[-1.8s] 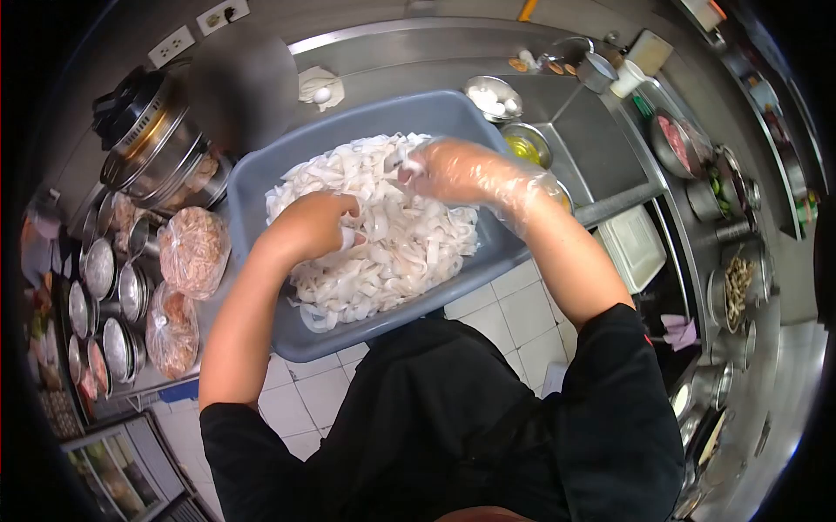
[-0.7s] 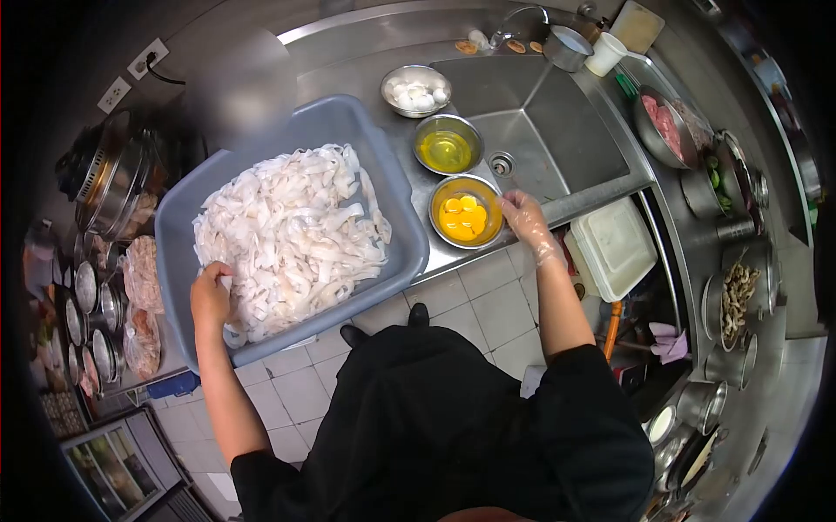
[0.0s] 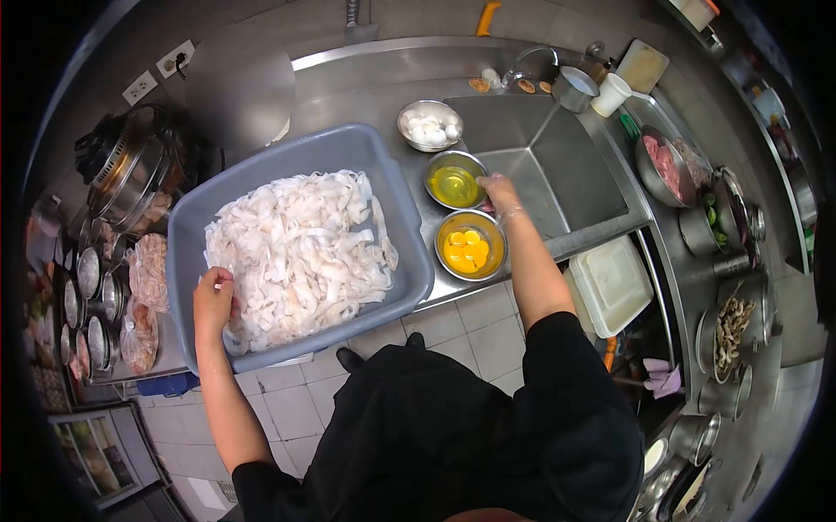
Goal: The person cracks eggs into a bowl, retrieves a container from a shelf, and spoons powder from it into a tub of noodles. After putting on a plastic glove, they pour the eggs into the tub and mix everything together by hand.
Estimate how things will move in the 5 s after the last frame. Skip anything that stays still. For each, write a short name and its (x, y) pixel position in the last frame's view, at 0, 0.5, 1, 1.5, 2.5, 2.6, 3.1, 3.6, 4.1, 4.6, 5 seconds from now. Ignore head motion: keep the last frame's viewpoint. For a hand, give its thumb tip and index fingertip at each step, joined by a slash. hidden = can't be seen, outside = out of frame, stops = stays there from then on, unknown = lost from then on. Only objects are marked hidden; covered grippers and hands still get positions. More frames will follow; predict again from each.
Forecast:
steel bowl for egg whites: (456, 181) (496, 172) (396, 160) (286, 203) (275, 209) (276, 210) (287, 217) (289, 228) (280, 243) (244, 238) (240, 240)
left hand: (227, 278)/(229, 276) (235, 277)/(238, 276) (235, 284)/(237, 282) (233, 289)/(233, 287) (235, 292)/(234, 290) (235, 292)/(235, 290) (236, 292)/(235, 290) (236, 290)/(234, 288) (233, 275)/(240, 284) (220, 261)/(229, 274) (212, 264)/(217, 270)
right hand: (477, 176)/(484, 177) (520, 171)/(525, 167) (436, 141)/(437, 144) (318, 171)/(328, 175) (302, 177)/(319, 177) (301, 179)/(319, 179) (310, 181)/(323, 182) (312, 194)/(315, 194) (297, 214)/(305, 215) (273, 230)/(281, 233) (272, 237)/(283, 243)

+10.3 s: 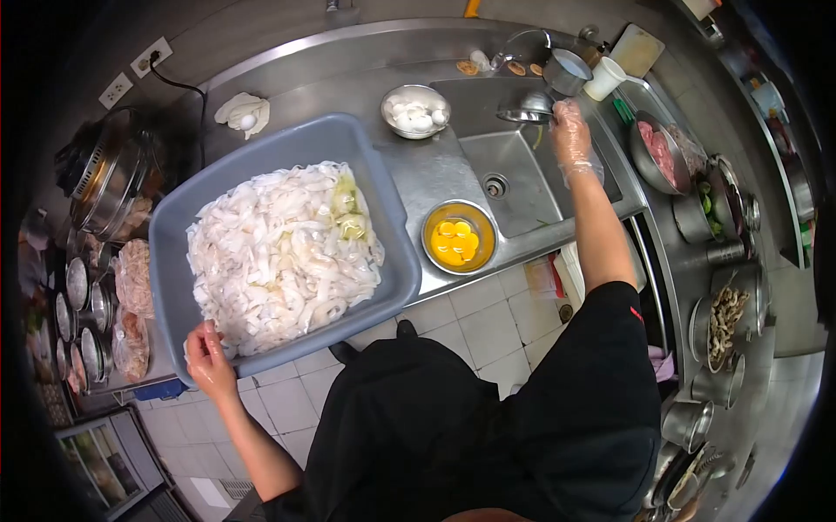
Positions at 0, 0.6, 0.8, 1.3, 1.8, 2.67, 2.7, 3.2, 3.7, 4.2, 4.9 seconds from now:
steel bowl for egg whites: (526, 107) (545, 119) (505, 189) hidden hidden hidden hidden hidden hidden hidden hidden
pile of white noodles: (282, 256) (282, 256) (282, 256) (282, 256) (279, 254) (265, 264) (263, 263) (277, 264) (279, 264) (274, 263) (269, 259)
left hand: (207, 323)/(210, 323) (210, 317)/(210, 324) (209, 316)/(209, 325) (224, 318)/(217, 316) (326, 225)/(334, 186) (249, 265)/(249, 244) (247, 258)/(248, 240) (233, 240)/(227, 221) (208, 266)/(196, 229) (214, 277)/(207, 252) (224, 337)/(217, 313)
right hand: (553, 113)/(556, 108) (566, 126)/(567, 123) (520, 176)/(522, 175) (487, 212)/(490, 218) (418, 133)/(419, 136) (208, 233)/(223, 225) (208, 229)/(219, 224) (228, 199)/(249, 196) (245, 206)/(261, 194) (268, 196)/(289, 187) (281, 240)/(297, 215)

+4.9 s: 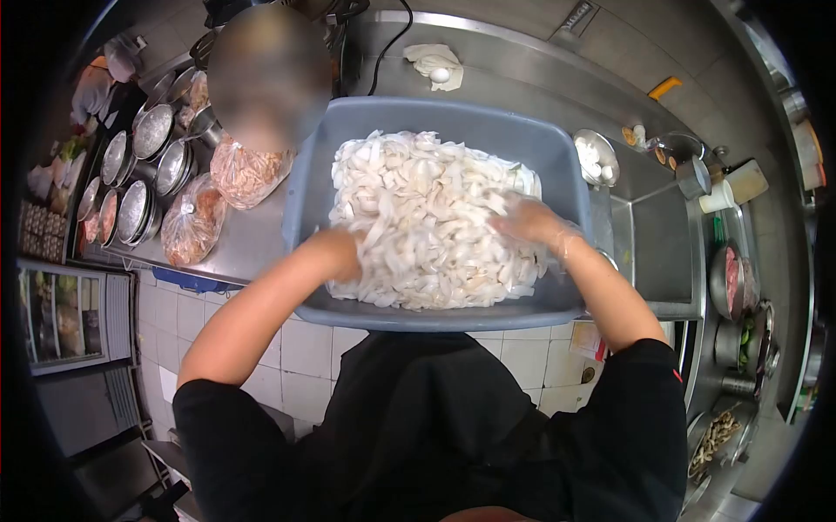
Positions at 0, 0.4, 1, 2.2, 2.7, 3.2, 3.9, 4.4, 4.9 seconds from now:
left hand: (366, 277)/(362, 247) (424, 243)/(424, 230) (412, 288)/(403, 277) (424, 180)/(415, 153) (424, 162)/(426, 153) (404, 166)/(402, 158) (444, 219)/(439, 200) (428, 281)/(410, 266) (376, 295)/(369, 258)
right hand: (483, 216)/(493, 198) (425, 206)/(415, 216) (415, 248)/(407, 251) (489, 158)/(511, 165) (429, 140)/(422, 143) (400, 140)/(389, 155) (440, 162)/(427, 174) (440, 201)/(426, 206) (485, 263)/(504, 251)

